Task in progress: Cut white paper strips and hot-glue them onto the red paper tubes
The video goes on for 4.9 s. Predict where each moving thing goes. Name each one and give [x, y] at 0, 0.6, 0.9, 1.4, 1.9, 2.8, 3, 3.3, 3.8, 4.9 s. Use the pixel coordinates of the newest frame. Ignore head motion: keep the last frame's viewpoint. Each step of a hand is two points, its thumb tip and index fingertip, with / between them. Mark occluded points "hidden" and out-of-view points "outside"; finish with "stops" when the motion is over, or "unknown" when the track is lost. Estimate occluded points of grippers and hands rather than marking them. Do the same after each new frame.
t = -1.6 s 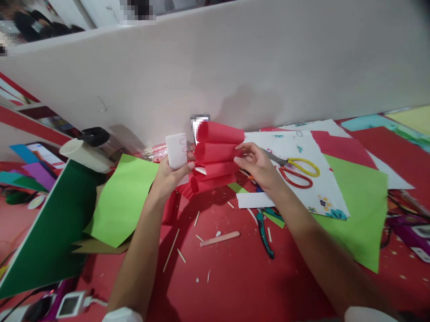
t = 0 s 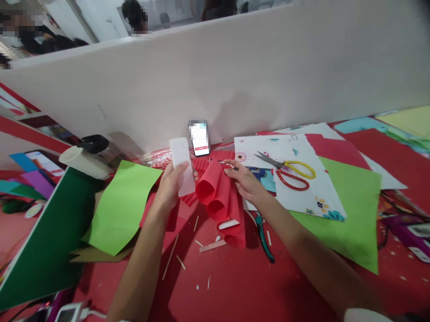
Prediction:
joined red paper tubes: [223, 199] [205, 197] [216, 203] stops
white paper strip: [182, 165] [161, 155] [201, 166] [236, 189] [237, 200] [235, 163] [232, 165] stops
white paper strip: [250, 205] [250, 205] [250, 205] [250, 205] [243, 203] [247, 164] [245, 165] stops
left hand: [189, 162]/[192, 160] [161, 152]/[156, 152] [195, 164]/[184, 152] [222, 178]/[216, 172] [220, 178]/[217, 171] [234, 192]/[232, 169] [233, 190]/[231, 166] [231, 191]/[232, 167] [229, 192]/[231, 169] [223, 184]/[219, 182]
right hand: [223, 170]/[225, 163] [221, 182]/[222, 173] [229, 170]/[225, 165] [248, 197]/[241, 189] [245, 205]/[238, 200] [233, 164]/[239, 135] [229, 166]/[234, 140] [232, 161]/[235, 142] [233, 163]/[238, 144] [251, 162]/[245, 140]

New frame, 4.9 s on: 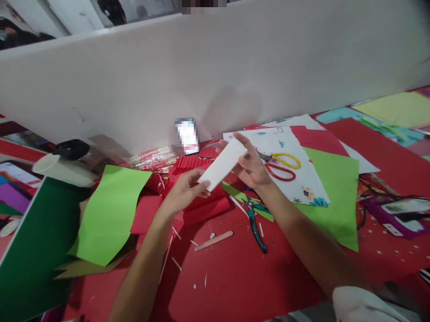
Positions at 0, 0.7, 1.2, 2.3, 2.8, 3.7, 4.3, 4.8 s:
white paper strip: [222, 165] [208, 165] [204, 171] [234, 195] [242, 204] [230, 219] [236, 232] [230, 227]
white paper strip: [224, 166] [208, 167] [205, 172] [237, 197] [246, 206] [235, 222] [239, 237] [233, 232]
red and yellow handled scissors: [273, 162] [273, 162] [273, 162] [271, 159] [277, 162] [258, 205] [256, 210] [256, 210]
white floral-print sheet: [282, 155] [282, 155] [282, 155] [282, 155] [282, 155] [282, 155] [276, 155] [272, 155]
left hand: [213, 182]/[210, 180] [195, 171]/[195, 161] [198, 172]/[199, 165] [238, 205]/[237, 190] [251, 225]/[246, 205] [234, 236]/[230, 217] [230, 253]/[238, 233] [222, 248]/[232, 229]
right hand: [237, 159]/[231, 137] [218, 163]/[220, 155] [213, 168]/[216, 162] [264, 164]/[265, 157] [269, 167]/[268, 162] [238, 204]/[241, 198] [275, 158]/[284, 147] [287, 153]/[290, 142]

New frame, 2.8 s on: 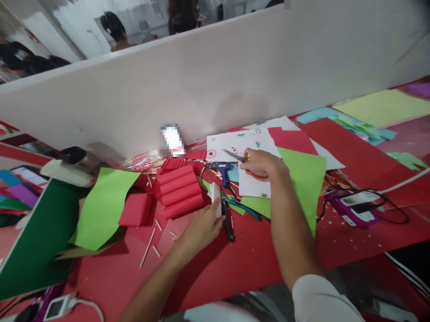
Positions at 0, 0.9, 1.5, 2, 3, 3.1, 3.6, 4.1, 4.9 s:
white paper strip: [216, 200] [202, 212] [208, 224] [204, 220] [190, 227] [189, 224] [170, 192] [197, 161] [192, 163]
white paper strip: [218, 201] [203, 214] [208, 227] [205, 223] [193, 233] [193, 229] [188, 226] stops
red and yellow handled scissors: [246, 162] [225, 199] [225, 204] stops
white floral-print sheet: [249, 147] [249, 147] [248, 156] [247, 156] [246, 95] [231, 105] [200, 139] [208, 118] [204, 120]
left hand: [222, 217]/[221, 201] [202, 226]/[204, 211] [200, 241]/[210, 225] [195, 237]/[206, 222] [180, 235]/[193, 224] [177, 232]/[188, 220] [168, 199]/[171, 198] [188, 168]/[182, 171] [187, 170]/[188, 153]
right hand: [242, 167]/[244, 162] [212, 199]/[216, 194] [250, 159]/[260, 148] [262, 154]/[266, 144] [268, 123]/[271, 122] [261, 125]/[263, 124] [233, 129]/[234, 131] [242, 124]/[238, 124] [241, 126]/[237, 126]

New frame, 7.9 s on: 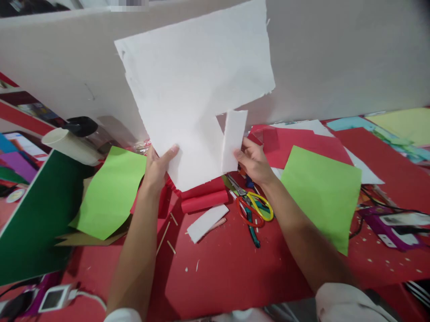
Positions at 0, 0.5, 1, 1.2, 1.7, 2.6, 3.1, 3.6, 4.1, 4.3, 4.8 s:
white paper strip: [233, 141] [229, 143] [238, 138] [237, 140] [238, 140] [239, 148] [238, 146] [230, 148] [228, 146] stops
white floral-print sheet: [195, 92] [211, 84] [257, 77] [250, 78] [255, 78] [255, 92] [249, 88] [253, 83] [264, 80] [257, 82] [244, 78]
left hand: [179, 146]/[173, 132] [174, 148]/[184, 140] [230, 159]/[229, 162] [232, 161]/[229, 162] [231, 163]/[230, 165] [240, 181]/[234, 182] [237, 180]/[232, 181] [225, 160]/[219, 146] [222, 160]/[217, 146] [224, 160]/[220, 147] [220, 160]/[216, 147]
right hand: [230, 152]/[223, 143] [232, 147]/[223, 137] [235, 142]/[232, 139] [233, 141]/[231, 138] [239, 139]/[235, 136] [238, 136]/[237, 127] [240, 136]/[236, 123] [228, 143]/[227, 135] [239, 136]/[230, 140] [238, 135]/[230, 140] [227, 146]/[222, 137]

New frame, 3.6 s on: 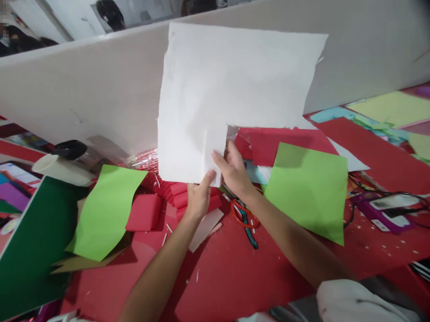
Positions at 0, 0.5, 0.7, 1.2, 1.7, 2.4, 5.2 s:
white paper strip: [214, 155] [212, 154] [212, 153] [209, 153] [204, 153] [184, 148] hidden
red and yellow handled scissors: [240, 208] [240, 208] [240, 208] [240, 208] [240, 208] [237, 201] [209, 170]
white floral-print sheet: [225, 94] [234, 91] [228, 93] [216, 91] [202, 93] [166, 105] hidden
left hand: [211, 167]/[206, 154] [208, 167]/[204, 154] [210, 167]/[206, 154] [206, 168]/[203, 155] [201, 168]/[196, 160] [186, 161]/[181, 156] unknown
right hand: [210, 151]/[210, 143] [218, 144]/[213, 148] [219, 143]/[213, 148] [209, 154]/[205, 146] [207, 154]/[202, 148] [243, 206]/[238, 197] [199, 171]/[202, 171]

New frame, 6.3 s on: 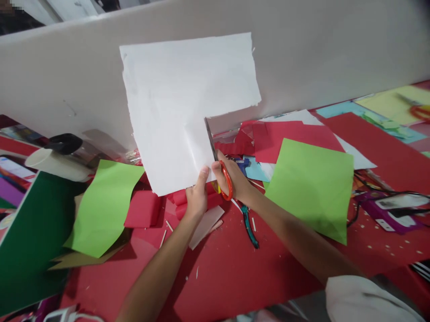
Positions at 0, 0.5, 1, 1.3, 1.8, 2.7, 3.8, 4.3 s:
white paper strip: [200, 151] [198, 149] [202, 151] [202, 152] [204, 151] [184, 144] [223, 156] [211, 150]
red and yellow handled scissors: [218, 165] [218, 164] [221, 162] [221, 162] [222, 163] [213, 162] [269, 136] [258, 135]
white floral-print sheet: [183, 101] [188, 89] [190, 90] [189, 88] [194, 85] [166, 70] [219, 84] [209, 88]
left hand: [204, 167]/[206, 162] [205, 163]/[199, 150] [206, 165]/[207, 158] [207, 165]/[206, 156] [208, 166]/[204, 153] [189, 158]/[191, 158] [220, 175]/[218, 178] [212, 167]/[209, 162]
right hand: [209, 161]/[206, 165] [207, 164]/[207, 163] [208, 160]/[209, 159] [207, 162]/[208, 160] [211, 162]/[208, 158] [203, 170]/[209, 166] [240, 128]/[228, 130] [231, 136]/[241, 133]

